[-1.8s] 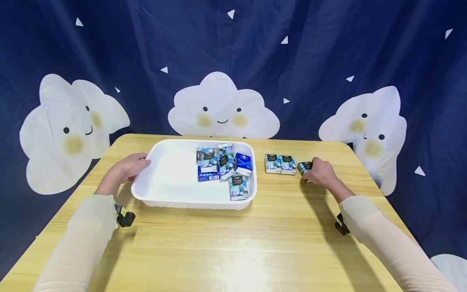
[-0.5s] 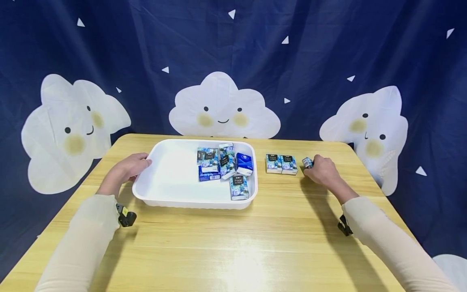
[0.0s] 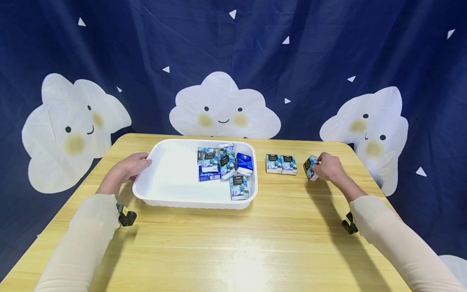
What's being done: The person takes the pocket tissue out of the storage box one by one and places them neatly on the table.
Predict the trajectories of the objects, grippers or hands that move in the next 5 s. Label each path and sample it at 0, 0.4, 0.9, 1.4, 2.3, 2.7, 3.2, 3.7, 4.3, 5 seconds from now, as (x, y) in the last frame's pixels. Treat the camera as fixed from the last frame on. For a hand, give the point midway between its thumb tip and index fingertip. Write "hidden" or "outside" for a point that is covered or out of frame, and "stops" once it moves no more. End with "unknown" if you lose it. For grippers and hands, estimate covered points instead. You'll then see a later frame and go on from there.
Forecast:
right hand: (319, 164) (321, 166) (316, 168) (310, 167) (305, 164) (305, 164) (303, 158) (278, 155) (250, 163) (232, 174)

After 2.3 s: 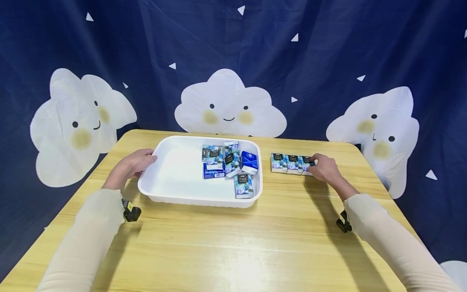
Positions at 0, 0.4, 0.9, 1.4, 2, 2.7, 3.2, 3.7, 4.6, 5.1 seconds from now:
right hand: (310, 164) (311, 165) (309, 158) (284, 155) (255, 162) (236, 172) (236, 177) (234, 179) (232, 184) (231, 184)

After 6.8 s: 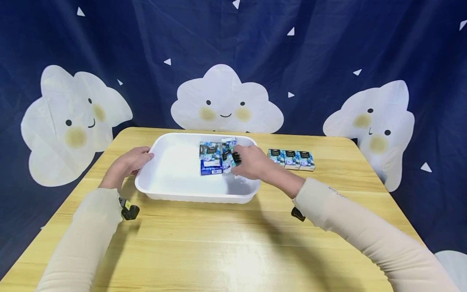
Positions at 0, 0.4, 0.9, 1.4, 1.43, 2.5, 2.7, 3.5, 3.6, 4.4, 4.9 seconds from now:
blue floral pocket tissue pack: (236, 159) (253, 148) (280, 140) (305, 139) (307, 139) (322, 158) (322, 160) stops
right hand: (232, 161) (249, 148) (281, 138) (307, 139) (309, 140) (325, 157) (324, 160) (329, 159) (329, 161) (323, 160) (322, 160)

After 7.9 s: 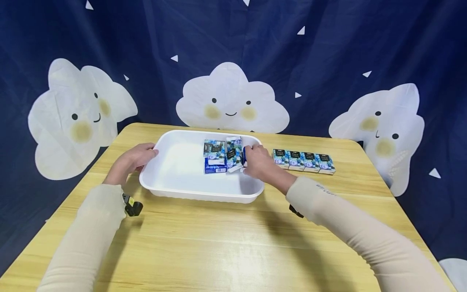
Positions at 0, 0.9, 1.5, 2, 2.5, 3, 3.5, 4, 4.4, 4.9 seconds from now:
dark blue pocket tissue pack: (247, 157) (249, 154) (249, 153) (249, 153) (248, 153) (253, 150) (259, 152) (264, 152) (274, 149) (296, 144)
right hand: (244, 161) (249, 152) (248, 152) (247, 151) (246, 151) (255, 149) (260, 153) (264, 153) (274, 149) (295, 143)

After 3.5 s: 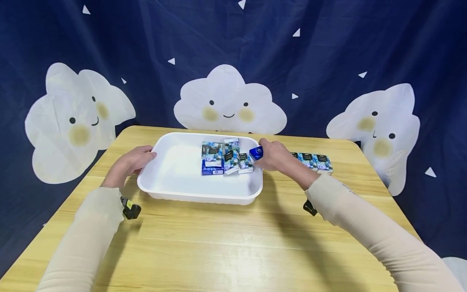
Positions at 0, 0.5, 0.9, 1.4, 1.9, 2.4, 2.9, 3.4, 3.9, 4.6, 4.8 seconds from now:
dark blue pocket tissue pack: (257, 153) (262, 154) (272, 151) (294, 144) (320, 145) (337, 149) (341, 157) (341, 165) (341, 168) (338, 165) (338, 166)
right hand: (257, 154) (261, 154) (271, 150) (292, 144) (319, 144) (337, 151) (343, 160) (343, 167) (348, 169) (344, 166) (343, 166)

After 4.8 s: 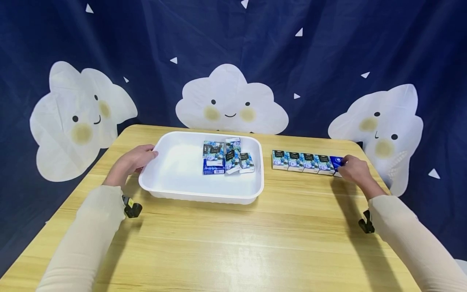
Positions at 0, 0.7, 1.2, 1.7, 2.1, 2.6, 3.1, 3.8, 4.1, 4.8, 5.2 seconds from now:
right hand: (345, 167) (345, 167) (345, 161) (316, 148) (285, 143) (253, 145) (233, 152) (226, 161) (225, 163) (227, 161) (230, 159)

